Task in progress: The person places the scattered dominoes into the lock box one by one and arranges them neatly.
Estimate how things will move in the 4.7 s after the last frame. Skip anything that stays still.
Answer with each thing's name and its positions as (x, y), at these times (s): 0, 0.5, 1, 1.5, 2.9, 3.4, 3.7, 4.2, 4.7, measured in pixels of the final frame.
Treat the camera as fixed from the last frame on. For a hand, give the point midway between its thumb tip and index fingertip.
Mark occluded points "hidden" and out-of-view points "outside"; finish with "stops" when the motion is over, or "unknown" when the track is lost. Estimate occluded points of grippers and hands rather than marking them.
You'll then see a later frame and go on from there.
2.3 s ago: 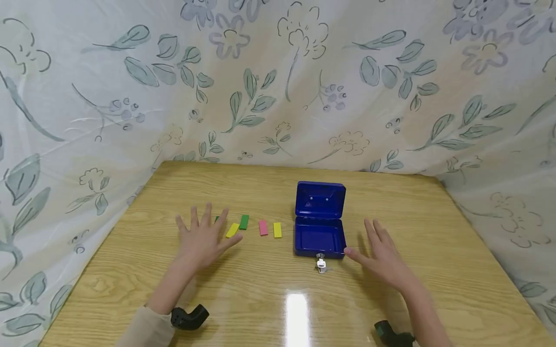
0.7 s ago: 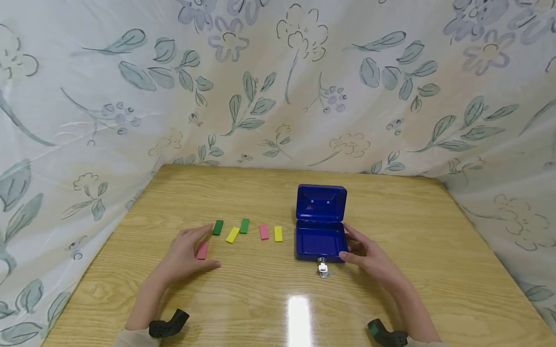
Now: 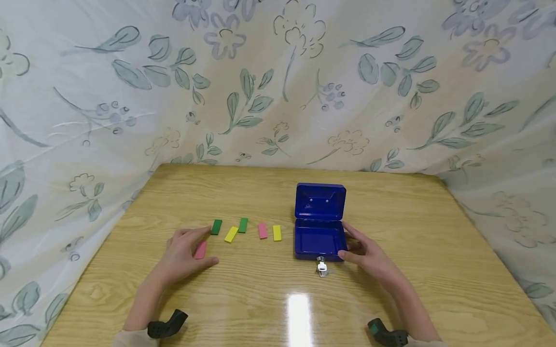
pink domino: (201, 251) (201, 251) (201, 251) (201, 250) (202, 247) (205, 245) (207, 247) (217, 243) (231, 241)
left hand: (215, 244) (208, 249) (204, 251) (203, 251) (204, 247) (206, 245) (208, 247) (219, 245) (232, 244)

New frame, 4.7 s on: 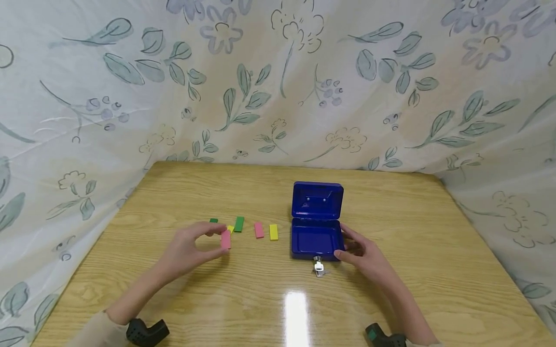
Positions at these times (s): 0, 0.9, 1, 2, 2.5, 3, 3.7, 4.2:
pink domino: (226, 240) (260, 234) (264, 233) (286, 231) (294, 230) (302, 232) (314, 232) (322, 231)
left hand: (227, 243) (263, 235) (267, 235) (290, 233) (298, 231) (306, 234) (317, 234) (326, 232)

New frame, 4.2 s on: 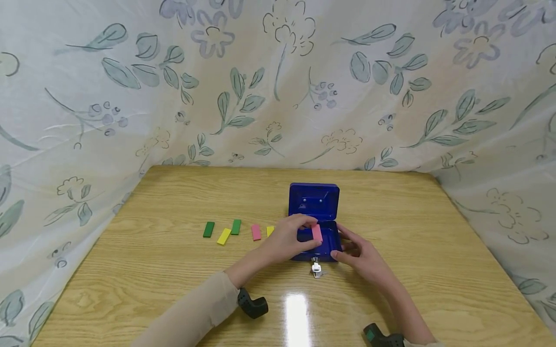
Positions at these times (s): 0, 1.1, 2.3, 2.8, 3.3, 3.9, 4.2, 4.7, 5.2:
pink domino: (317, 233) (327, 236) (330, 244) stops
left hand: (321, 234) (332, 237) (332, 241) stops

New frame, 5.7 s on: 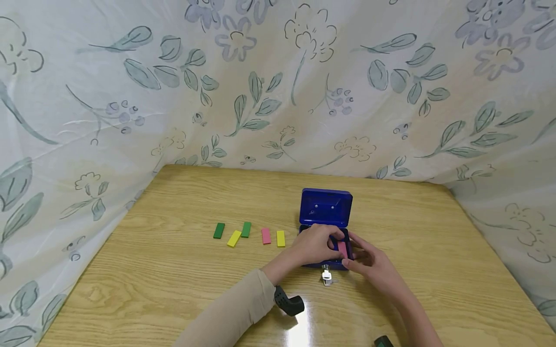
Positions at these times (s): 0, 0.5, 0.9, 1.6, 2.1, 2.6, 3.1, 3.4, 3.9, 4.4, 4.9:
left hand: (346, 248) (346, 247) (332, 239) (287, 233) (246, 231) (222, 227) (218, 230) stops

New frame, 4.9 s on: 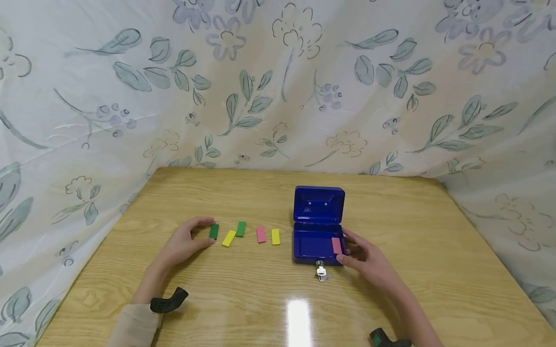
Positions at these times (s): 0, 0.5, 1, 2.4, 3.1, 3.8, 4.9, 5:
dark green domino: (214, 231) (214, 231) (214, 231) (214, 231) (211, 225) (212, 223) (223, 224) (224, 225)

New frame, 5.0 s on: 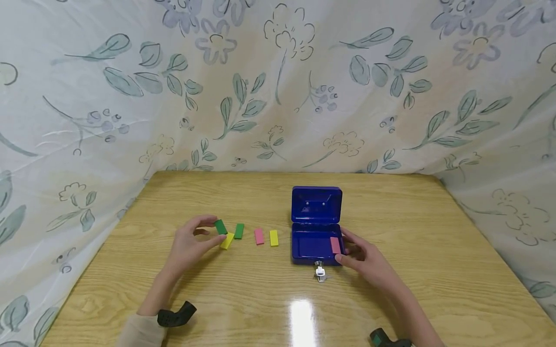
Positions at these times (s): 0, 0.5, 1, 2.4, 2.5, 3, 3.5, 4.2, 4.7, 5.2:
dark green domino: (221, 227) (225, 229) (228, 229) (248, 233) (253, 234) (271, 233) (290, 233) (307, 236) (310, 238) (312, 240)
left hand: (221, 229) (225, 230) (228, 231) (250, 236) (253, 237) (273, 235) (293, 235) (310, 238) (313, 240) (316, 241)

